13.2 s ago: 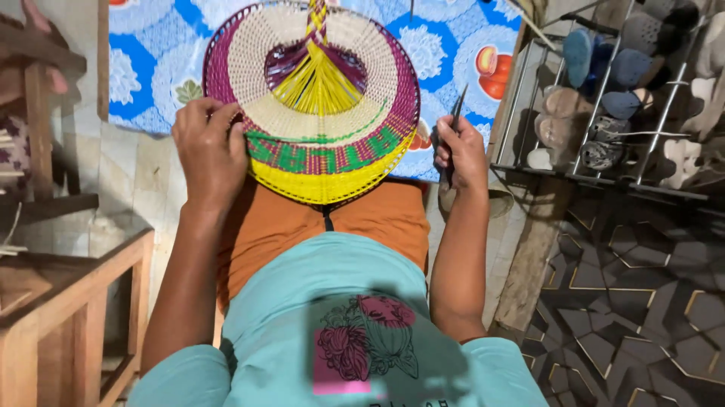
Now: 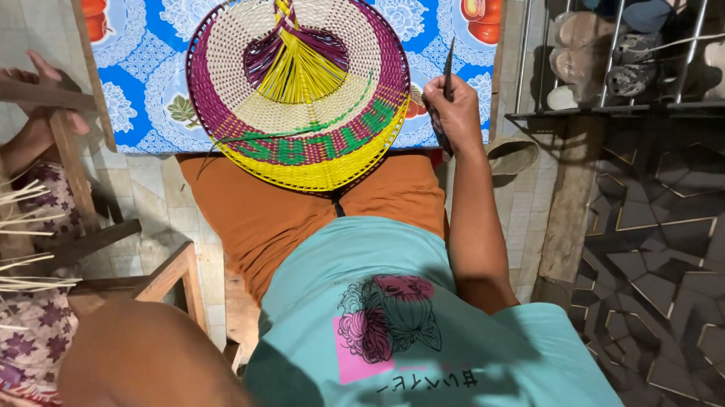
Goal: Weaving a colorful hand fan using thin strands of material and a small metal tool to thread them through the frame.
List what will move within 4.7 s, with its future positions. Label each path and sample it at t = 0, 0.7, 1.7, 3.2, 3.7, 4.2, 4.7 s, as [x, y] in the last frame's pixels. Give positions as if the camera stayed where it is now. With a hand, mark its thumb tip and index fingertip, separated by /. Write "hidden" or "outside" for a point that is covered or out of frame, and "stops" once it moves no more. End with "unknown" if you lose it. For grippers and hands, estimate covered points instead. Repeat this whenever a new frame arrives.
small metal knife: [449, 79] [445, 89] [377, 124] [348, 140] [349, 143] [363, 139] [430, 153]
thin green strand: [266, 135] hidden hidden hidden hidden [292, 165] [322, 187]
left hand: [462, 269]/[424, 241] [287, 133]/[276, 123] [321, 144]/[305, 141] [325, 136]/[321, 131] [327, 133]/[325, 133] [339, 167]/[337, 167] [348, 193]/[344, 194]
right hand: [428, 86]/[430, 89] [427, 93]/[428, 97] [382, 132]/[375, 123] [363, 144]/[348, 137] [361, 150]/[357, 150] [345, 163]/[351, 154] [402, 159]/[410, 163]

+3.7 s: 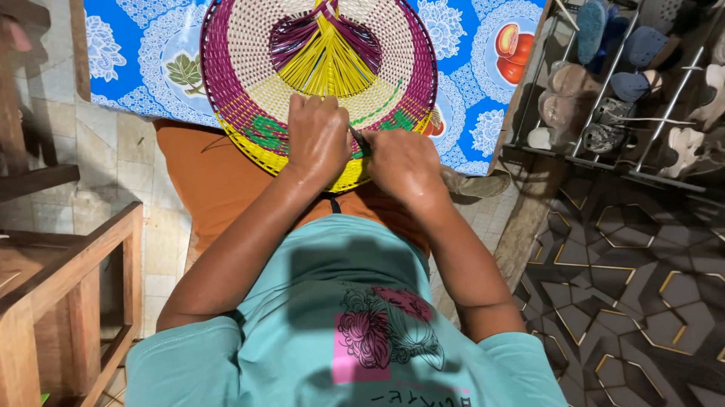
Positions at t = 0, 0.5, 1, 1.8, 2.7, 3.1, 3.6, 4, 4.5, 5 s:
colorful woven hand fan: [321, 81] [322, 84] [322, 84] [322, 84] [322, 84] [322, 84] [298, 83] [292, 80] stops
small metal knife: [362, 144] [386, 147] [448, 177] hidden [494, 177] [398, 176] [471, 114] [424, 92] stops
thin green strand: hidden [354, 183] [387, 217] [446, 255] [427, 216] [452, 222] [475, 228] [441, 204] [455, 202] [458, 202]
left hand: [342, 127]/[339, 127] [355, 170]/[352, 170] [359, 198]/[354, 199] [408, 218]/[422, 174] [364, 198]/[387, 187] [378, 187]/[378, 192] [327, 189]/[319, 190] [334, 127]/[329, 132] [338, 119]/[336, 122] [339, 127]/[338, 122]
right hand: [375, 154]/[367, 152] [362, 167]/[369, 159] [419, 176]/[426, 181] [507, 217]/[504, 224] [468, 173]/[471, 158] [392, 193]/[395, 187] [447, 119]/[448, 127] [404, 99]/[403, 108] stops

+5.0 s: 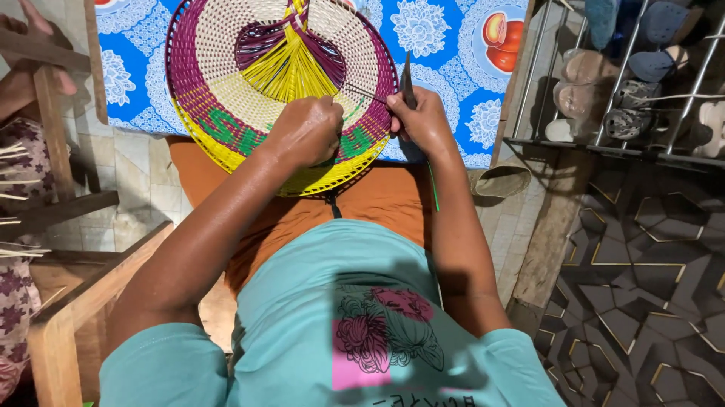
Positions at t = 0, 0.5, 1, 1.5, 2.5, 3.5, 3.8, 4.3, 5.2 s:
small metal knife: [407, 88] [407, 88] [405, 89] [405, 88] [403, 89] [409, 89] [413, 76] [397, 85] [374, 97]
thin green strand: [434, 188] [435, 188] [433, 188] [433, 188] [432, 189] [401, 170] [404, 175] [398, 187] [378, 184]
left hand: [331, 131]/[330, 126] [328, 129]/[324, 127] [322, 126]/[326, 125] [336, 124]/[335, 124] [323, 136]/[325, 128] [245, 183]/[189, 155] [256, 190]/[217, 168] [238, 185]/[193, 160] [337, 129]/[338, 131]
right hand: [386, 97]/[388, 107] [387, 98]/[388, 107] [386, 97]/[388, 108] [384, 98]/[387, 109] [386, 98]/[388, 109] [392, 101]/[395, 111] [391, 83]/[394, 95] [382, 101]/[394, 96] [369, 125]/[382, 108]

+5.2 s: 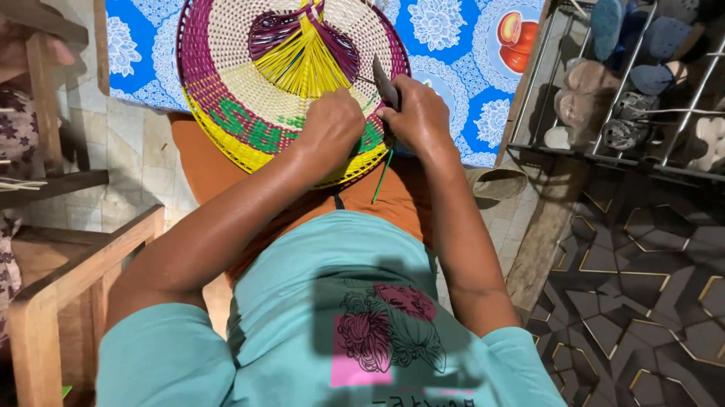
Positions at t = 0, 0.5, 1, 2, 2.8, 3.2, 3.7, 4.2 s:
small metal knife: [385, 87] [386, 84] [387, 84] [345, 101] [365, 85] [387, 92] [388, 82] [387, 82]
thin green strand: [383, 175] [396, 177] [398, 178] [375, 182] [379, 179] [381, 172] [390, 175] [390, 178]
left hand: [344, 118]/[345, 119] [339, 126]/[340, 120] [327, 121]/[332, 122] [328, 141]/[317, 126] [333, 134]/[324, 126] [342, 122]/[340, 129] [354, 126]/[344, 124] [339, 132]/[340, 126]
right hand: [378, 115]/[393, 99] [379, 115]/[392, 100] [376, 112]/[397, 102] [344, 119]/[349, 105] [362, 103]/[363, 94] [383, 114]/[393, 110] [385, 104]/[395, 99] [385, 104]/[396, 97]

